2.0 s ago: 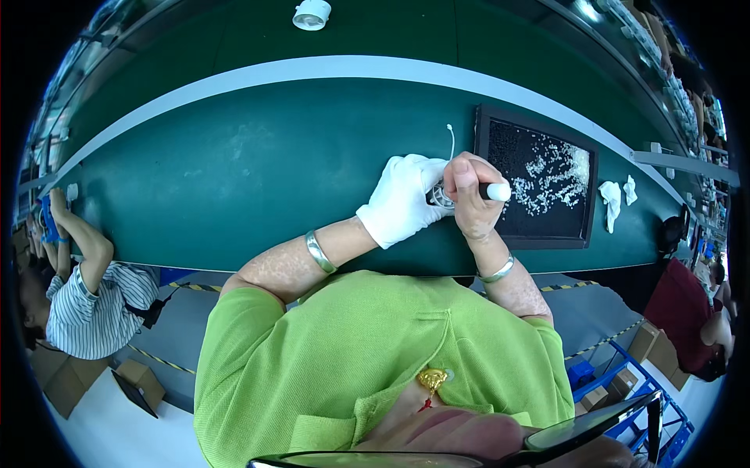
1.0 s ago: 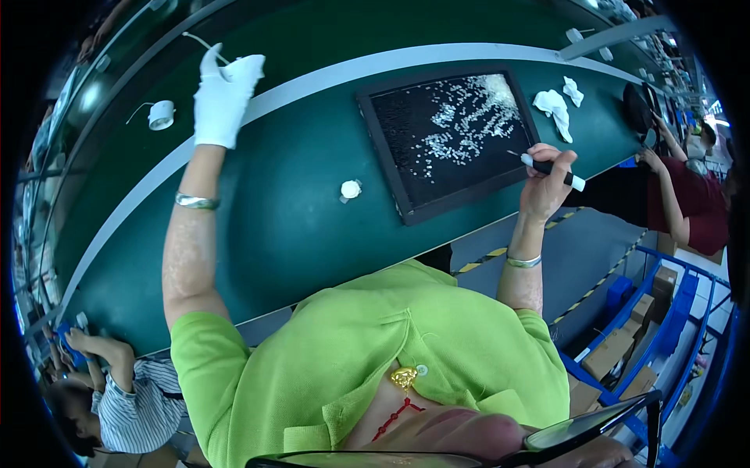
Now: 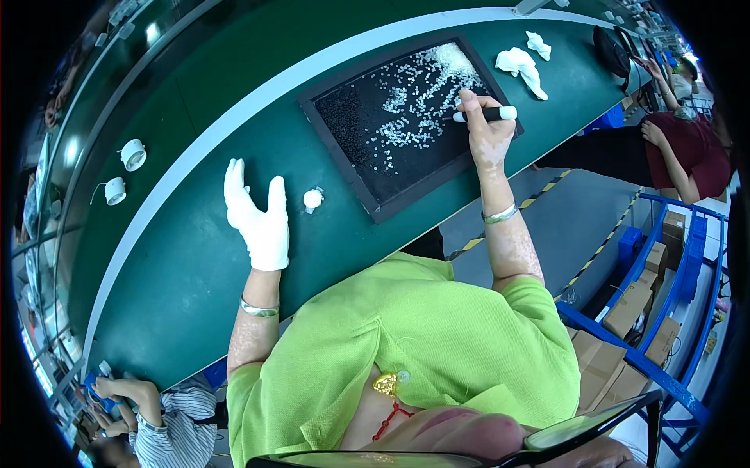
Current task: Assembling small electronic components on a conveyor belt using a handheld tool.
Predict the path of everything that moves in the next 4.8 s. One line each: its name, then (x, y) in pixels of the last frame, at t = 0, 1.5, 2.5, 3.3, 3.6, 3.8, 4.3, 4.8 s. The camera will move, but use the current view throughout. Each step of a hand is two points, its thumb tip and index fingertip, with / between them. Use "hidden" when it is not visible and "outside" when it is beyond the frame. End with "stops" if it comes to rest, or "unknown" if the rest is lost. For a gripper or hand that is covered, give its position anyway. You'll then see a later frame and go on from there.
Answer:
black and white pen-shaped hand tool: (483, 115) (473, 134) (504, 126) (501, 120) (502, 115) (499, 120) (514, 113) (508, 117)
left hand: (279, 181)/(239, 162) (278, 178)/(246, 159) (320, 203)/(232, 178) (311, 218)/(237, 180) (323, 217)/(299, 187) (330, 213)/(284, 176) (317, 195)/(248, 166) (304, 215)/(249, 197)
right hand: (462, 92)/(461, 105) (449, 112)/(450, 134) (514, 103)/(496, 114) (532, 94)/(511, 113) (533, 90)/(512, 108) (537, 95)/(514, 113) (543, 90)/(516, 104) (535, 93)/(507, 110)

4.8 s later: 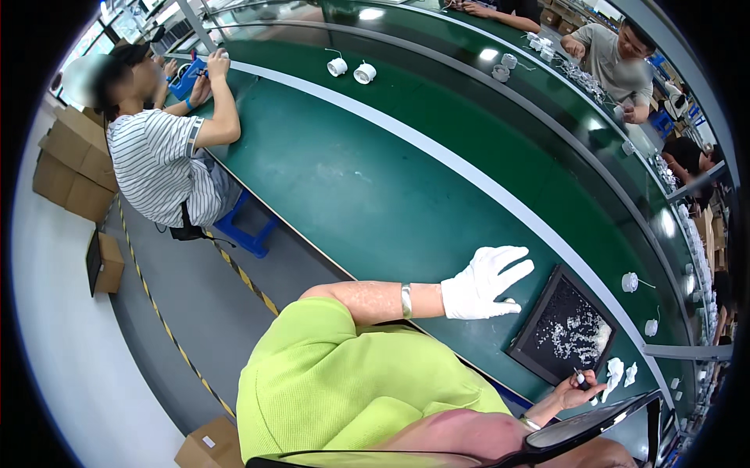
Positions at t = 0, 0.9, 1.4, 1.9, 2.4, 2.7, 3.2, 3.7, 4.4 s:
black and white pen-shaped hand tool: (585, 385) (581, 386) (579, 390) (577, 391) (573, 395) (576, 393) (576, 376) (569, 357) (560, 316)
round white component with wire: (630, 282) (630, 282) (630, 282) (630, 282) (614, 253) (605, 278) (542, 308) (533, 309) (532, 307)
left hand: (517, 305)/(528, 268) (327, 306)/(319, 310) (317, 301)/(309, 301) (567, 277)/(582, 232) (596, 267)/(605, 244) (575, 286)/(597, 261) (515, 319)/(522, 291) (505, 323)/(524, 298) (507, 323)/(526, 300)
right hand: (607, 388)/(589, 382) (601, 387)/(583, 381) (597, 394)/(581, 384) (593, 395)/(576, 387) (588, 402)/(570, 390) (593, 398)/(577, 388) (598, 381)/(578, 372) (600, 369)/(565, 355) (576, 309)/(549, 310)

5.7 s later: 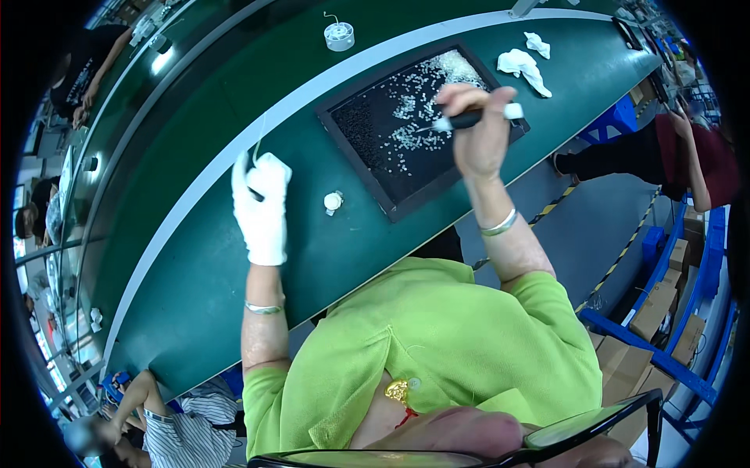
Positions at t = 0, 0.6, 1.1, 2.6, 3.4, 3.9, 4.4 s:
black and white pen-shaped hand tool: (471, 118) (508, 119) (488, 120) (483, 139) (380, 160) (356, 162) (342, 201)
round white component with wire: (271, 173) (132, 225) stops
round white component with wire: (339, 36) (339, 36) (317, 37) (305, 158) (318, 210) (315, 210) (308, 221)
left hand: (278, 171)/(246, 155) (269, 87)/(239, 72) (322, 54)/(294, 46) (311, 172)/(279, 153) (360, 209)/(331, 179) (360, 207)/(335, 181) (354, 205)/(341, 193)
right hand: (516, 93)/(455, 113) (512, 97)/(495, 113) (475, 101)/(470, 116) (469, 120)/(463, 131) (418, 119)/(371, 166) (355, 134)/(347, 168) (314, 210)/(337, 204)

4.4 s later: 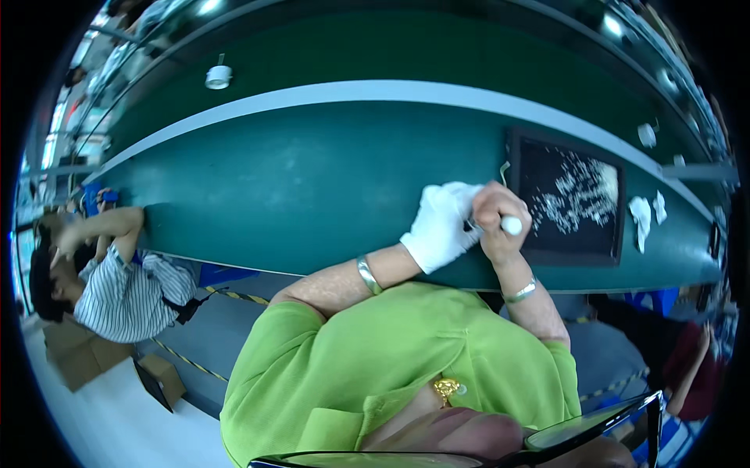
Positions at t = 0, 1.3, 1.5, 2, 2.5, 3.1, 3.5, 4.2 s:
black and white pen-shaped hand tool: (497, 222) (618, 271) (623, 285) (600, 248) (597, 244) (595, 247) (589, 245) (608, 247)
round white component with wire: (473, 220) (418, 49) (365, 38) (223, 79) stops
left hand: (479, 223)/(479, 206) (416, 53)/(377, 27) (371, 38)/(330, 25) (471, 179)/(446, 137) (472, 187)/(456, 147) stops
right hand: (477, 213)/(484, 218) (645, 278)/(615, 263) (638, 280)/(622, 274) (602, 225)/(589, 232) (598, 221)/(587, 229) (592, 222)/(583, 230) (581, 226)/(576, 230) (626, 238)/(602, 240)

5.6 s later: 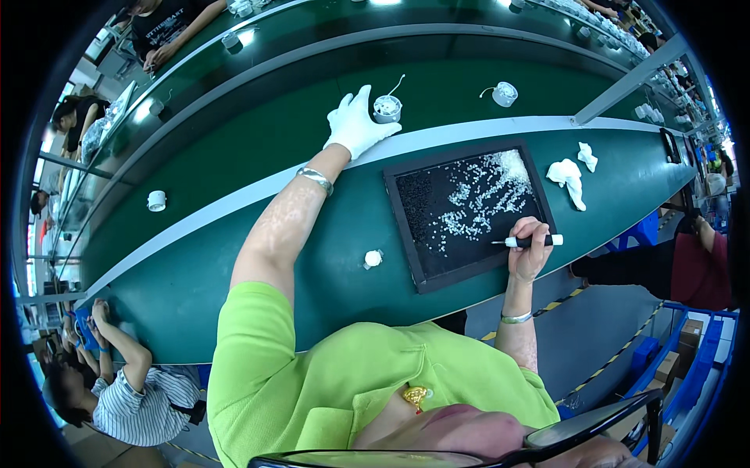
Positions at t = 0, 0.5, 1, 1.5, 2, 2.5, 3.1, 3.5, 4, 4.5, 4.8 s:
black and white pen-shaped hand tool: (530, 241) (535, 241) (455, 235) (423, 229) (411, 236) (385, 261) (386, 255) (515, 232) (532, 237) (524, 236) (520, 238)
round white component with wire: (387, 109) (382, 171) (379, 255) (382, 258) (384, 257) (381, 262) (381, 261) (291, 148) (151, 201) stops
round white component with wire: (505, 94) (505, 94) (505, 94) (505, 94) (505, 94) (505, 94) (505, 94) (505, 94) (505, 94) (351, 113) (323, 203)
left hand: (394, 128)/(366, 89) (394, 188)/(386, 147) (391, 274)/(379, 239) (394, 275)/(383, 242) (397, 268)/(385, 242) (387, 267)/(376, 255) (384, 262)/(374, 252) (303, 162)/(264, 147) (364, 113)/(346, 81) (365, 122)/(348, 91) (336, 215)/(314, 184)
right hand: (547, 226)/(523, 237) (558, 226)/(531, 235) (496, 202)/(445, 238) (454, 197)/(422, 223) (424, 209)/(404, 232) (362, 257)/(375, 262) (356, 239)/(371, 252) (562, 219)/(514, 234) (533, 214)/(521, 225) (518, 212)/(510, 223) (511, 213)/(508, 225)

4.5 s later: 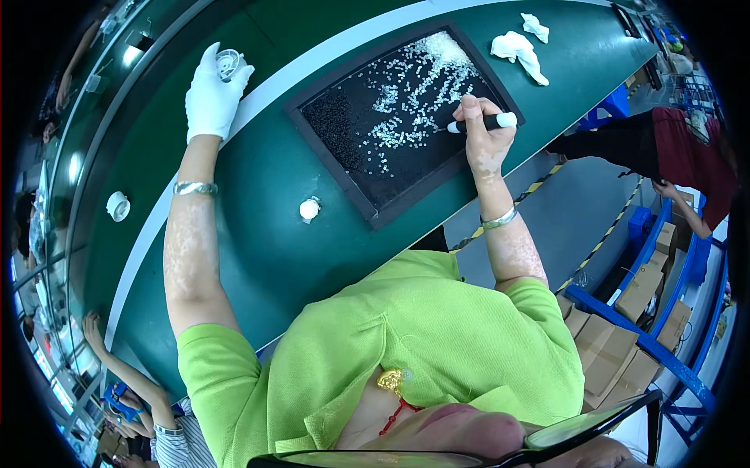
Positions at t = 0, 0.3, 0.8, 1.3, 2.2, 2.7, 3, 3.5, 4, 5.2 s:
black and white pen-shaped hand tool: (480, 123) (477, 126) (464, 132) (469, 130) (343, 163) (330, 171) (342, 195) (346, 177) (504, 123) (481, 125)
round white component with wire: (230, 66) (227, 176) (252, 215) (249, 219) (320, 201) (318, 202) (331, 204) (327, 194) (154, 139) (128, 177)
left hand: (250, 66)/(220, 46) (253, 178)/(218, 158) (276, 214)/(239, 193) (279, 215)/(243, 195) (339, 204)/(316, 184) (336, 199)/(314, 185) (342, 204)/(323, 190) (343, 203)/(319, 178) (170, 112)/(154, 123) (242, 192)/(221, 179)
right hand: (465, 97)/(458, 112) (456, 100)/(456, 115) (443, 109)/(438, 123) (459, 103)/(450, 123) (353, 121)/(336, 161) (332, 143)/(327, 175) (305, 185)/(327, 199) (312, 166)/(330, 187) (561, 112)/(499, 108) (468, 100)/(458, 115)

